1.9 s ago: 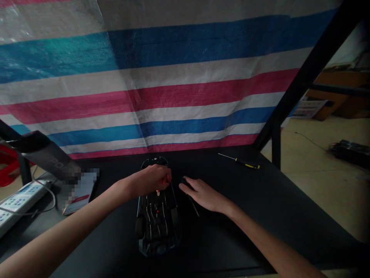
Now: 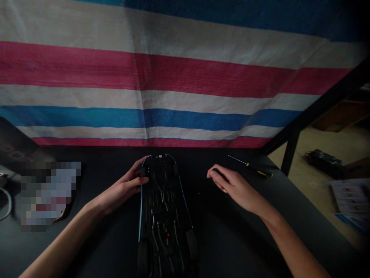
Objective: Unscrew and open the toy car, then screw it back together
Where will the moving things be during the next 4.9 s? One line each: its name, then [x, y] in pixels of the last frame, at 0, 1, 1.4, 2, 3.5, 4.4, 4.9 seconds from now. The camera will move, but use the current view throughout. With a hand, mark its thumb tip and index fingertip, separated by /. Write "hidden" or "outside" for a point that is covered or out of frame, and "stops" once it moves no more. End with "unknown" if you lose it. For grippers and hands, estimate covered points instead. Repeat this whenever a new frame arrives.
black toy car chassis: [165, 212] [170, 224] stops
blue toy car body shell: [164, 216] [167, 228] stops
black-handled screwdriver: [220, 178] [136, 201] [132, 202] [133, 205] [135, 209] [136, 205] [137, 206]
left hand: [148, 178]/[150, 158] [151, 188]/[154, 168] [150, 190]/[153, 168] [151, 187]/[155, 168] [150, 188]/[155, 170] [150, 186]/[155, 169] [149, 190]/[156, 170]
right hand: [211, 174]/[208, 179] [143, 200]/[141, 199] [134, 204]/[136, 198] [134, 202]/[130, 193] [136, 202]/[129, 198] [137, 198]/[132, 193] [137, 199]/[133, 197]

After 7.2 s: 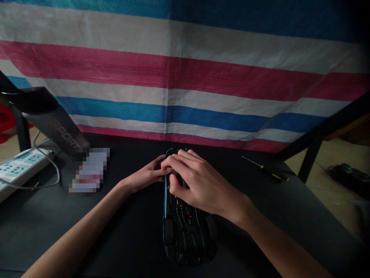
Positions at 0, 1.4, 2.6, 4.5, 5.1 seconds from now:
left hand: [170, 172]/[174, 158] [170, 172]/[172, 157] [170, 172]/[172, 157] [169, 181]/[175, 158] [169, 181]/[176, 157]
right hand: [168, 177]/[163, 174] [167, 176]/[165, 176] [167, 177]/[163, 177] [162, 182]/[163, 180] [166, 178]/[162, 176]

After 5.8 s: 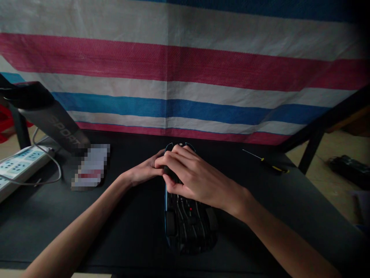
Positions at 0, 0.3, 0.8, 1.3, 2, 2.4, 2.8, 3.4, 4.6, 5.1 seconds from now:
right hand: [167, 175]/[159, 171] [176, 175]/[164, 177] [160, 172]/[156, 165] [164, 173]/[158, 165] [166, 171]/[163, 166] [170, 173]/[161, 168] [166, 173]/[164, 169] [164, 171]/[162, 167] [168, 177]/[160, 173] [166, 173]/[157, 164]

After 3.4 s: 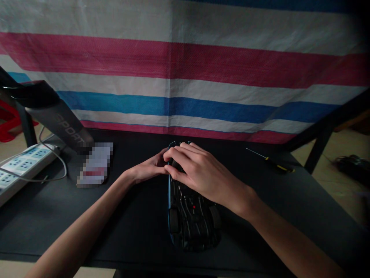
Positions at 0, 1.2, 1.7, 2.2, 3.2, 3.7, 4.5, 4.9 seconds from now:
black-handled screwdriver: [175, 164] [176, 165] [174, 165] [171, 169] [231, 161] [227, 176] hidden hidden
left hand: [173, 173]/[177, 155] [171, 173]/[176, 156] [172, 172]/[177, 158] [171, 173]/[177, 158] [171, 169]/[177, 150] [172, 169]/[178, 153] [172, 162]/[176, 154] [174, 162]/[180, 151]
right hand: [168, 169]/[166, 165] [172, 174]/[164, 170] [170, 171]/[161, 162] [163, 173]/[159, 166] [233, 150]/[227, 146] [220, 168]/[214, 161] [172, 149]/[179, 136] [171, 150]/[179, 137]

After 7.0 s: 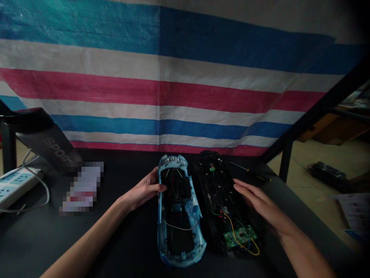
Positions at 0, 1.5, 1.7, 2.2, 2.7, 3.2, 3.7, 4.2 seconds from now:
right hand: [235, 185]/[230, 180] [226, 183]/[219, 176] stops

